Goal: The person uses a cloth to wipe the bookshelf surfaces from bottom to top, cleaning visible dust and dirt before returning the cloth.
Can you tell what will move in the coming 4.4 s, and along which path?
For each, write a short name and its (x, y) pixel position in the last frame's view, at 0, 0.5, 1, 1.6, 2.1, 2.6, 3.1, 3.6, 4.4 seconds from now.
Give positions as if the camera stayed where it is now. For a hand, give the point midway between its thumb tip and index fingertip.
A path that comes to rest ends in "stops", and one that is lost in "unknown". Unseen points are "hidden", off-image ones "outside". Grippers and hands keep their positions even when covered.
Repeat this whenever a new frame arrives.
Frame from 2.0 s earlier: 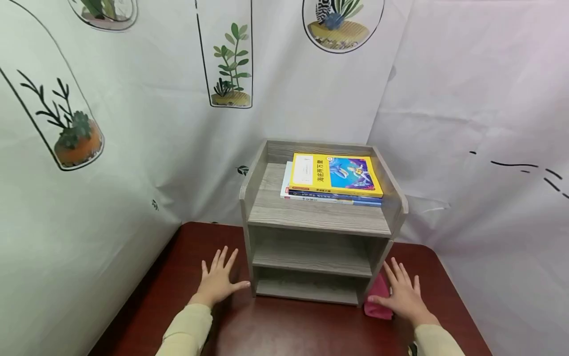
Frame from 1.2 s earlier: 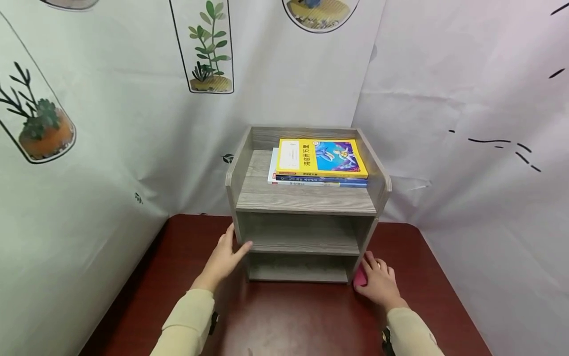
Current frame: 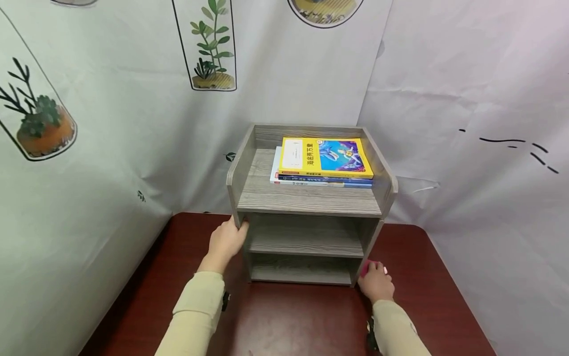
pink cloth: (368, 269) (369, 269) (371, 278) (368, 298) (344, 286) (343, 270) (342, 265) stops
right hand: (365, 275) (368, 277) (371, 279) (367, 298) (346, 289) (343, 281) (345, 270) stops

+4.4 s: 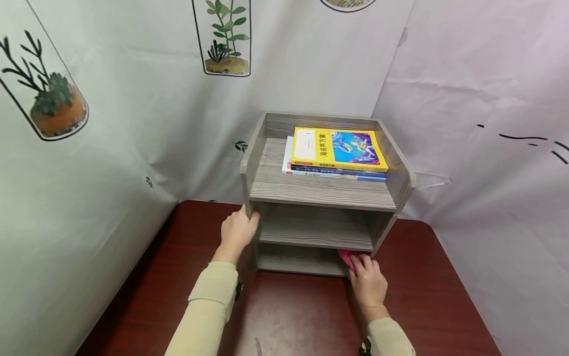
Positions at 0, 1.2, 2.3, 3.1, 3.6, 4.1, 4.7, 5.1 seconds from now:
pink cloth: (347, 259) (344, 261) (341, 261) (336, 261) (334, 262) (330, 261) (324, 259) (316, 259)
right hand: (350, 264) (345, 271) (339, 274) (333, 273) (329, 273) (323, 273) (317, 273) (310, 273)

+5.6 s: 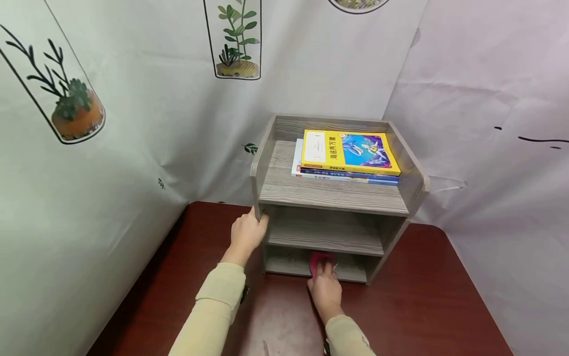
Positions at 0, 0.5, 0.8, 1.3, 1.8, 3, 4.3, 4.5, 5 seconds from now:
pink cloth: (318, 261) (316, 261) (316, 261) (314, 261) (313, 261) (302, 261) (292, 259) (288, 259) (283, 259)
right hand: (312, 275) (310, 275) (309, 275) (309, 276) (306, 276) (296, 275) (285, 275) (281, 274) (276, 273)

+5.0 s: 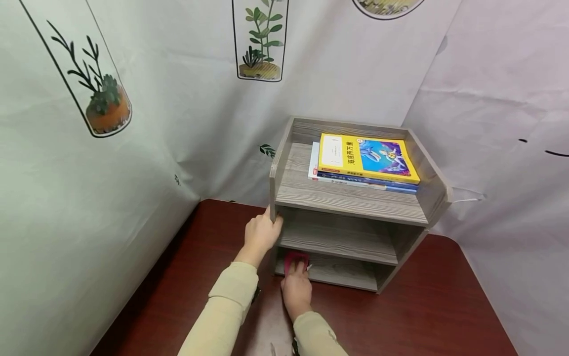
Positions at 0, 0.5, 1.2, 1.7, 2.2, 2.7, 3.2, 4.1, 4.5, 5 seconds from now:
pink cloth: (293, 261) (290, 260) (284, 263) (281, 266) (281, 264) (281, 260) (281, 261) (353, 261) (395, 242) (397, 240)
right hand: (287, 274) (283, 273) (276, 273) (275, 271) (275, 265) (275, 259) (274, 260) (352, 267) (394, 248) (397, 247)

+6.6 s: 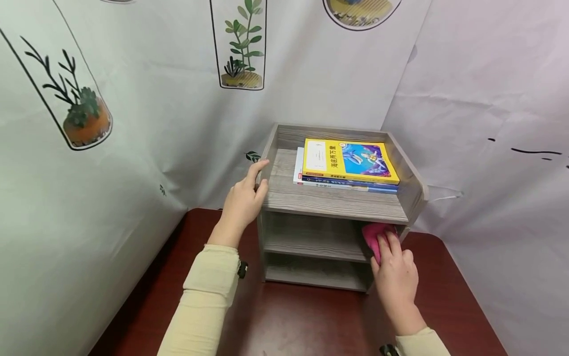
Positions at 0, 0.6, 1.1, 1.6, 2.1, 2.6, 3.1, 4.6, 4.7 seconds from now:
pink cloth: (375, 238) (371, 244) (368, 247) (365, 246) (360, 246) (352, 245) (345, 245) (331, 243) (330, 243)
right hand: (375, 250) (370, 257) (366, 258) (362, 257) (356, 256) (346, 255) (338, 255) (324, 254) (324, 254)

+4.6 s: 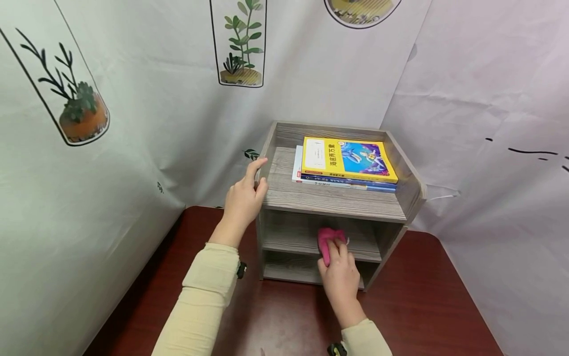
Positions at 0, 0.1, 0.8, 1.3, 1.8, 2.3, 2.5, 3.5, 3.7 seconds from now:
pink cloth: (330, 241) (329, 241) (325, 241) (322, 241) (320, 241) (315, 241) (315, 240) (303, 239) (302, 240)
right hand: (323, 252) (322, 252) (317, 252) (315, 251) (313, 251) (309, 251) (308, 251) (296, 250) (295, 250)

